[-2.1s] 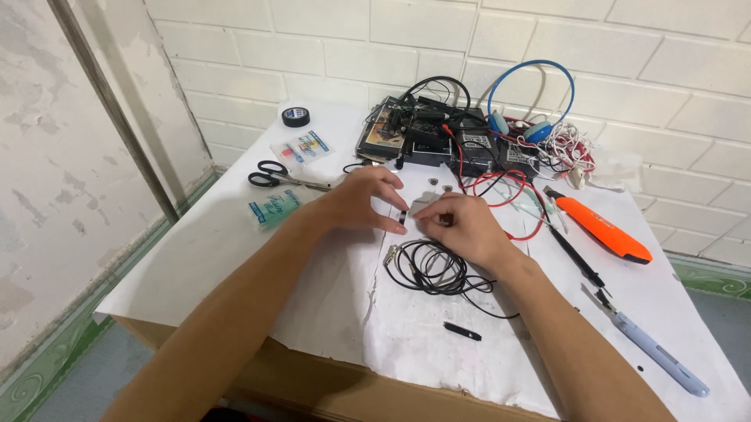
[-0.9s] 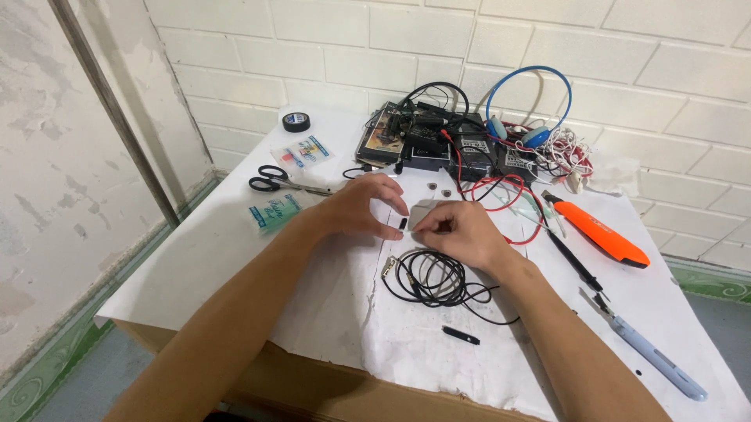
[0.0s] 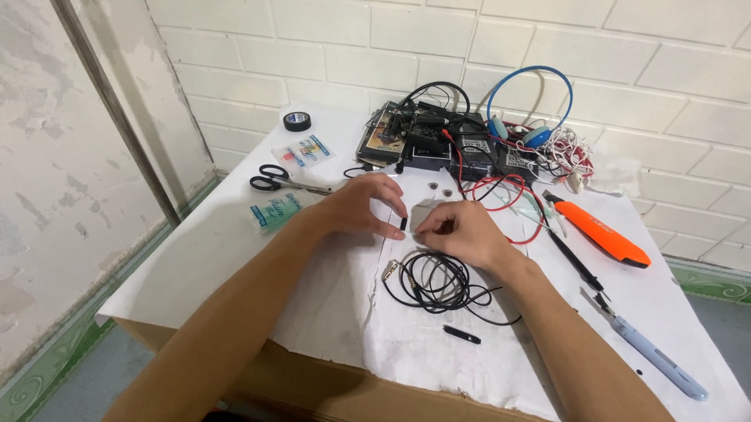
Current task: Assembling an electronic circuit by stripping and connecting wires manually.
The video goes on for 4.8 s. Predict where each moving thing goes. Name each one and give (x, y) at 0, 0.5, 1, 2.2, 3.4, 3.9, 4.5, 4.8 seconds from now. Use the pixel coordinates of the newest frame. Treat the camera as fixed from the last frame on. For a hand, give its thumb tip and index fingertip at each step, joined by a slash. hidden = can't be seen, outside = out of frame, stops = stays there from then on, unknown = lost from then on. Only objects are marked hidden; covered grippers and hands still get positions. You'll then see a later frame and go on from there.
long black plastic casing piece: (462, 335) (462, 335) (462, 335) (462, 335) (463, 333) (460, 338) (461, 348) (457, 350)
thin white swab stick: (412, 233) (411, 230) (410, 225) (420, 224) (491, 326) (470, 340) (470, 350) (463, 348)
left hand: (403, 237)/(405, 214) (403, 238)/(405, 216) (404, 238)/(406, 218) (398, 225)/(407, 217) (450, 338)/(456, 326) (441, 340)/(450, 330) (445, 342)/(444, 336) (441, 348)/(440, 337)
right hand: (422, 237)/(418, 230) (421, 237)/(417, 229) (420, 238)/(418, 231) (433, 229)/(428, 223) (489, 325)/(479, 325) (487, 350)/(479, 346) (481, 360)/(479, 359) (482, 359)/(475, 359)

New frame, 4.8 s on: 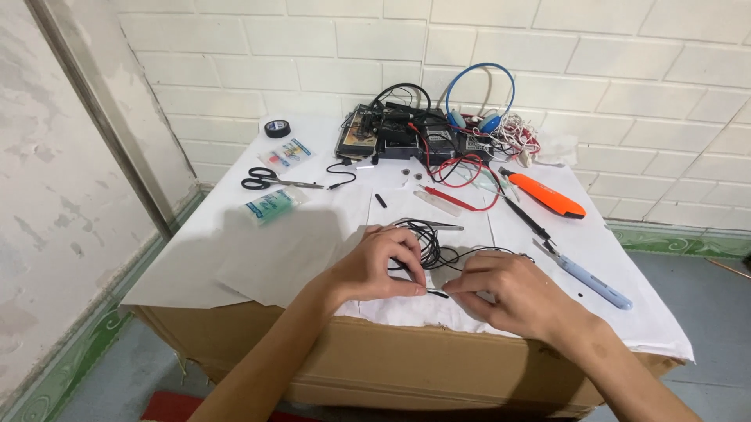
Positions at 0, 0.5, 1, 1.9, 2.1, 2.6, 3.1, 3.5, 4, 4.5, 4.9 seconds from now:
long black plastic casing piece: (435, 293) (433, 284) (418, 268) (418, 271) stops
thin white swab stick: (440, 290) (437, 284) (424, 266) (424, 270) (425, 270) (427, 272) (429, 272) (432, 275) (443, 273) (440, 274) (435, 272)
left hand: (423, 293)/(421, 285) (424, 293)/(419, 279) (407, 269)/(402, 261) (407, 273)/(408, 268) (408, 272)/(407, 265) (406, 273)/(405, 266) (407, 276)/(407, 267) (406, 283)/(410, 277) (406, 283)/(408, 280) (405, 280)/(409, 274) (408, 274)/(405, 269)
right hand: (455, 295)/(450, 297) (451, 283)/(451, 285) (433, 272)/(434, 271) (435, 277)/(429, 274) (435, 277)/(429, 274) (436, 279)/(430, 276) (440, 277)/(433, 274) (437, 279)/(430, 277) (448, 278)/(441, 275) (447, 279)/(441, 276) (438, 280)/(430, 277)

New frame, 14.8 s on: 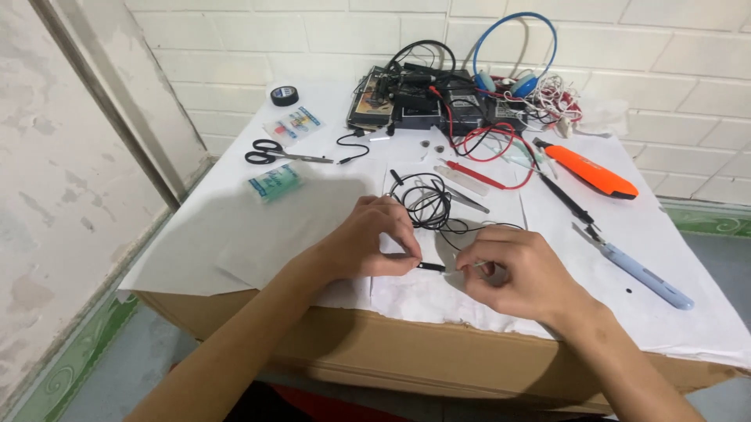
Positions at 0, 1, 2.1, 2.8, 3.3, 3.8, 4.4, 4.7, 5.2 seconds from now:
thin white swab stick: (459, 270) (439, 263) (453, 265) (461, 265) (453, 259) (449, 253) (454, 252) (448, 253) hidden
right hand: (462, 271)/(454, 269) (451, 265)/(441, 264) (461, 272)/(455, 269) (471, 267)/(462, 266) (465, 264)/(450, 262) (461, 258)/(451, 254) (465, 257)/(457, 254) (461, 259)/(453, 258) (459, 263)/(455, 267)

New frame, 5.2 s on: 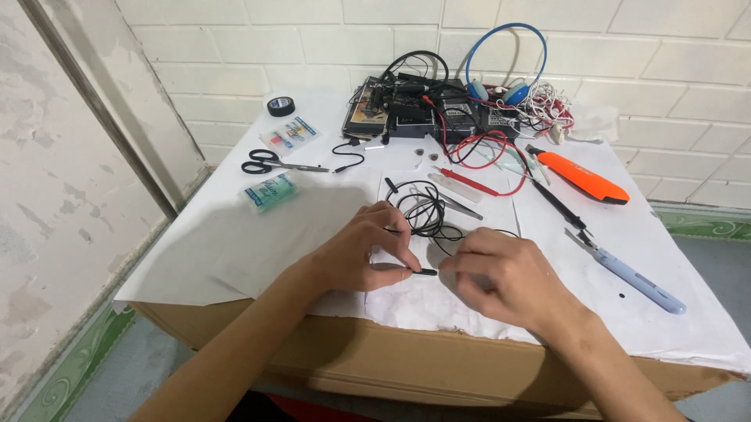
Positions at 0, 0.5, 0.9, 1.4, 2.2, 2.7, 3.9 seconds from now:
long black plastic casing piece: (424, 272) (425, 271) (424, 272) (428, 268) (431, 277) (384, 168) (389, 145)
thin white swab stick: hidden hidden hidden (470, 231) (579, 226) (519, 173) (404, 140)
left hand: (410, 271)/(416, 268) (413, 273)/(417, 270) (412, 279)/(417, 270) (414, 271)/(417, 260) (420, 277)/(413, 271) (370, 169)/(375, 179) (379, 154)/(388, 141)
right hand: (451, 269)/(448, 273) (446, 277)/(449, 285) (450, 276)/(453, 284) (482, 236)/(473, 231) (589, 237)/(586, 224) (522, 185)/(519, 175) (411, 148)/(407, 144)

